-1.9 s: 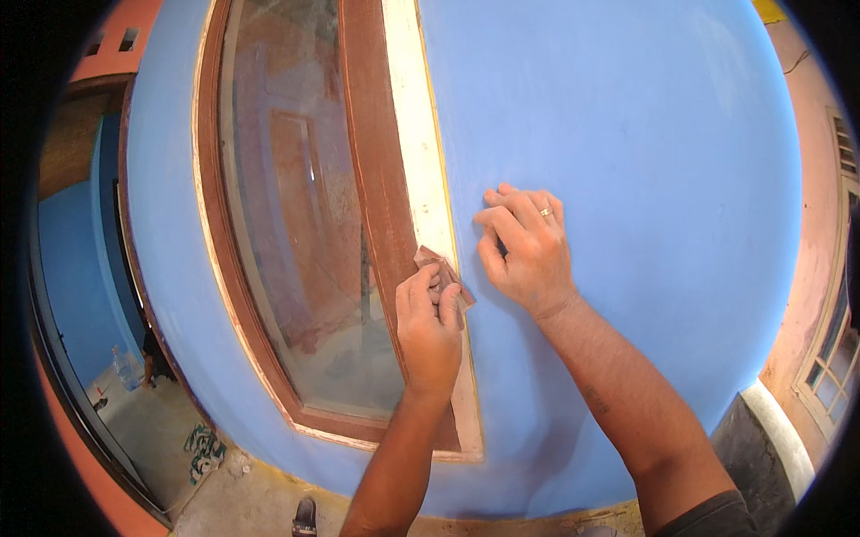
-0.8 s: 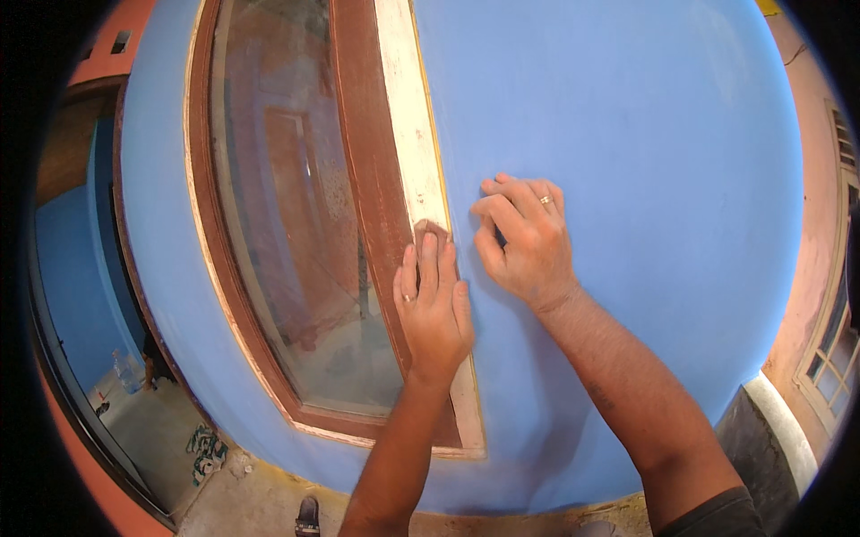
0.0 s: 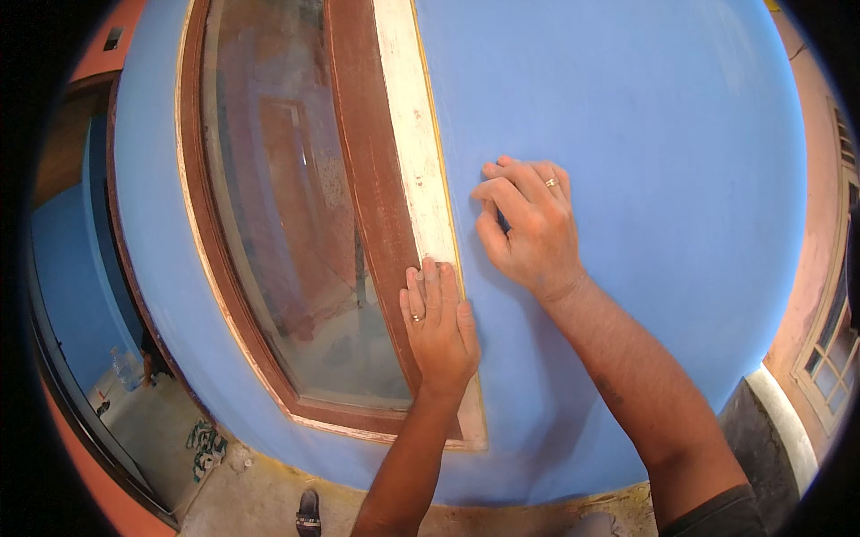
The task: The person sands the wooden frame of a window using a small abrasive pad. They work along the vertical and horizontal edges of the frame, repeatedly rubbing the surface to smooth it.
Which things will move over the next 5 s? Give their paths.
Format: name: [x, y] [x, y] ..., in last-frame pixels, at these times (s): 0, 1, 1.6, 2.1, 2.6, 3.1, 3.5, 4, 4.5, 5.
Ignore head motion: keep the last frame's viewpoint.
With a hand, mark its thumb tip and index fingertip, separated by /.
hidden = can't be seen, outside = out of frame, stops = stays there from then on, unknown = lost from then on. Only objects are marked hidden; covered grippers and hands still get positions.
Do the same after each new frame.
brown sandpaper pad: [435, 275] [409, 173] [409, 176] [452, 376] [411, 221] [441, 345] [456, 399] [465, 395] [469, 379] [472, 393]
left hand: [460, 300]/[443, 262] [448, 204]/[435, 163] [449, 196]/[430, 153] [476, 382]/[460, 352] [455, 252]/[433, 209] [474, 359]/[453, 328] [478, 400]/[461, 377] [487, 406]/[455, 388] [476, 393]/[460, 370] [483, 404]/[463, 383]
right hand: [494, 205]/[490, 200] [493, 206]/[489, 201] [494, 205]/[490, 200] [493, 210]/[487, 206] [494, 211]/[489, 207] [493, 210]/[488, 208] [492, 210]/[489, 210] [496, 208]/[488, 204] [503, 208]/[500, 216] [501, 206]/[498, 214]

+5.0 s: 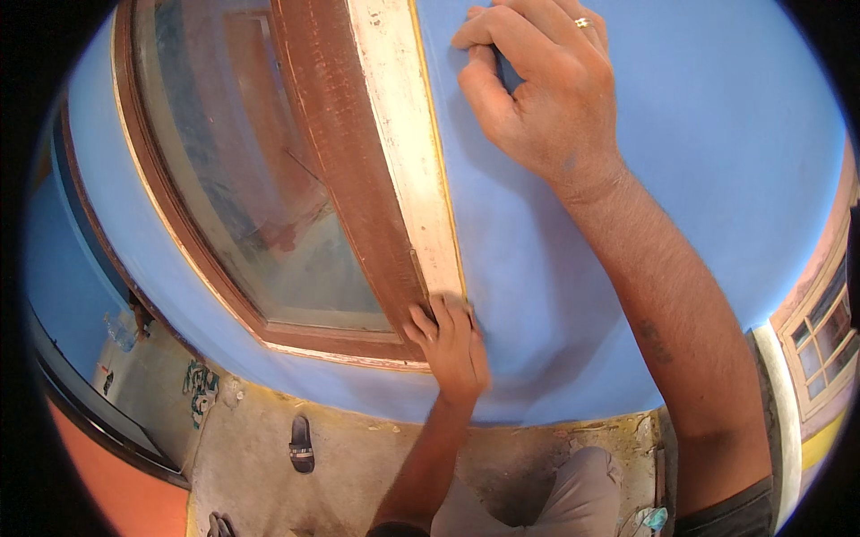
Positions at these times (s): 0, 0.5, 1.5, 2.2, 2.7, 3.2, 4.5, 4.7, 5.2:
brown sandpaper pad: [456, 309] [451, 306] [439, 260] [446, 244] [464, 293] [446, 285] [456, 309] [466, 362] [444, 325]
left hand: [468, 322]/[445, 295] [474, 329]/[452, 302] [468, 293]/[439, 256] [467, 289]/[451, 253] [475, 315]/[464, 282] [462, 306]/[447, 273] [466, 333]/[457, 318] [473, 363]/[468, 348] [447, 341]/[446, 329]

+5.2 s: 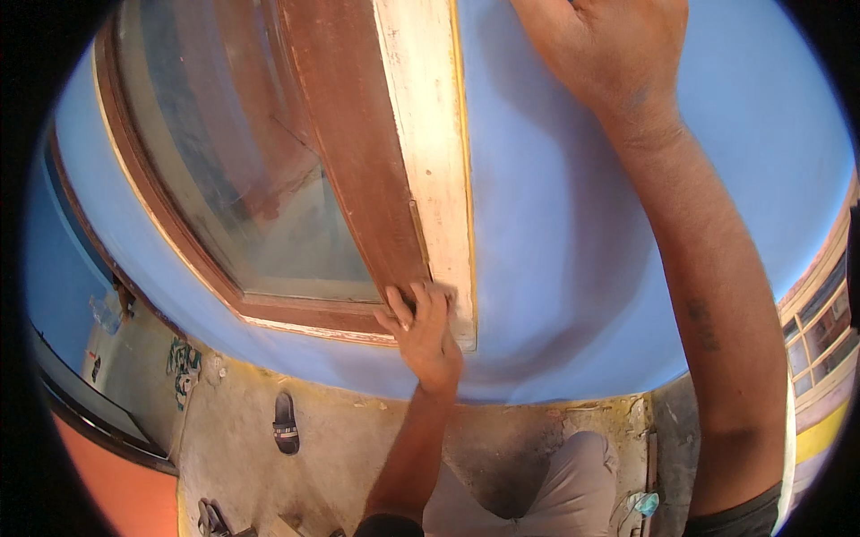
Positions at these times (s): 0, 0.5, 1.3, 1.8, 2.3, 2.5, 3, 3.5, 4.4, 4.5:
brown sandpaper pad: [438, 295] [464, 330] [466, 313] [459, 296] [466, 372] [450, 423] [456, 445] [462, 421] [442, 379] [441, 378]
left hand: [442, 314]/[441, 300] [475, 332]/[469, 319] [474, 321]/[470, 312] [468, 319]/[461, 305] [465, 390]/[469, 368] [453, 429]/[449, 412] [456, 450]/[455, 437] [468, 428]/[456, 405] [450, 390]/[447, 368] [450, 390]/[446, 366]
right hand: outside outside outside [487, 155]/[459, 108] [497, 119]/[472, 89] [486, 147]/[465, 103] [490, 198]/[474, 182] [506, 309]/[498, 305] [442, 410]/[449, 387] [442, 408]/[450, 387]

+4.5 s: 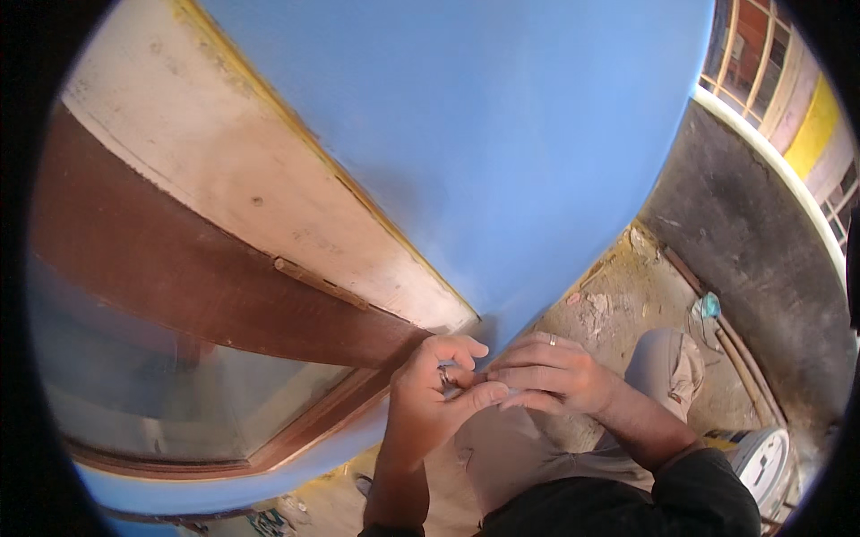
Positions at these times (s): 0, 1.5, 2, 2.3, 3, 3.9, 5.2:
brown sandpaper pad: [480, 379] [443, 301] [454, 315] [457, 312] [441, 299] [451, 321] [427, 325]
left hand: [499, 383]/[475, 365] [388, 311]/[375, 316] [382, 319]/[378, 321] [385, 321]/[383, 323] [387, 322]/[383, 326] [384, 320]/[383, 323] [377, 337]/[382, 334]
right hand: [505, 402]/[495, 379] [452, 298]/[460, 293] [459, 302]/[471, 305] [460, 300]/[471, 307] [450, 289]/[459, 295] [460, 300]/[467, 307] [437, 313]/[448, 319]

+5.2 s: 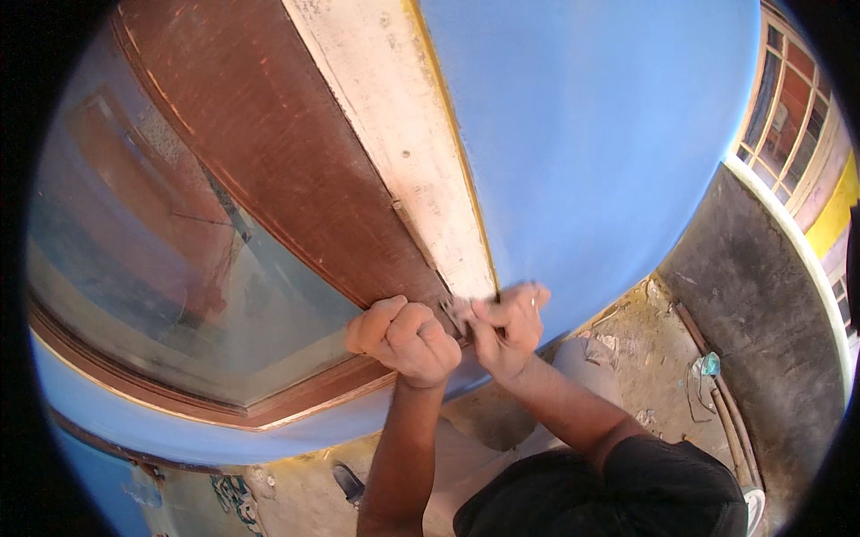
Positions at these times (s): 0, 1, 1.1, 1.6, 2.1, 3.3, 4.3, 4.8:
brown sandpaper pad: [457, 315] [485, 300] [492, 325] [486, 323] [486, 298] hidden [327, 10] hidden
left hand: [416, 308]/[422, 306] [416, 307]/[426, 303] [416, 307]/[427, 302] [413, 308]/[424, 303] [415, 306]/[426, 303] [427, 299]/[432, 286] [334, 159]/[285, 112] unknown
right hand: [467, 307]/[478, 313] [496, 294]/[502, 302] [501, 308]/[505, 315] [498, 314]/[503, 322] [495, 290]/[502, 300] unknown

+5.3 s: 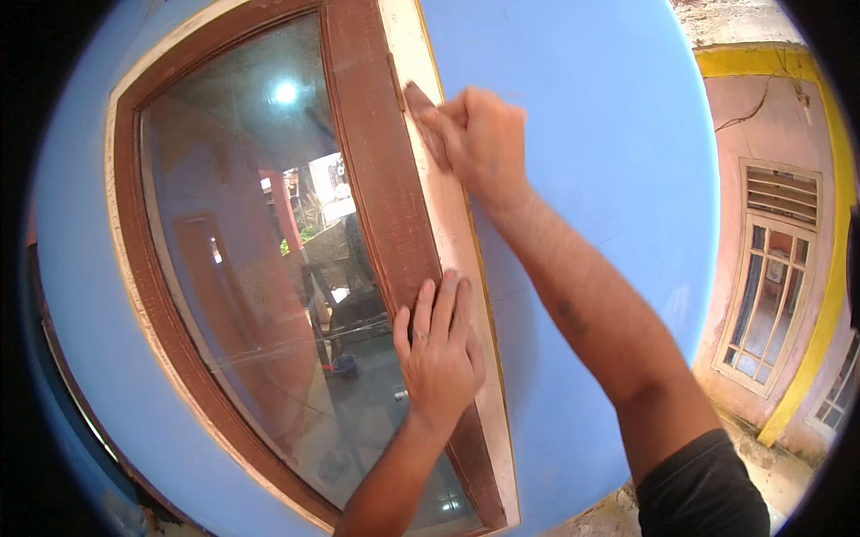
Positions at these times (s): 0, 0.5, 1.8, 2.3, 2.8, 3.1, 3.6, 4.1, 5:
brown sandpaper pad: [425, 121] [546, 168] [444, 163] [443, 188] [442, 214] [441, 230] [438, 201] [427, 164] [441, 222]
left hand: [462, 331]/[462, 284] [467, 219]/[459, 169] [422, 218]/[415, 178] [426, 236]/[399, 194] [425, 231]/[415, 200] [397, 237]/[396, 198] [391, 237]/[388, 206] [394, 236]/[389, 209] [432, 249]/[431, 199]
right hand: [423, 117]/[446, 121] [561, 154]/[552, 158] [436, 206]/[432, 159] [453, 239]/[450, 196] [446, 204]/[437, 153] [435, 284]/[436, 233] [428, 248]/[429, 204] [415, 215]/[419, 167] [463, 232]/[442, 175]

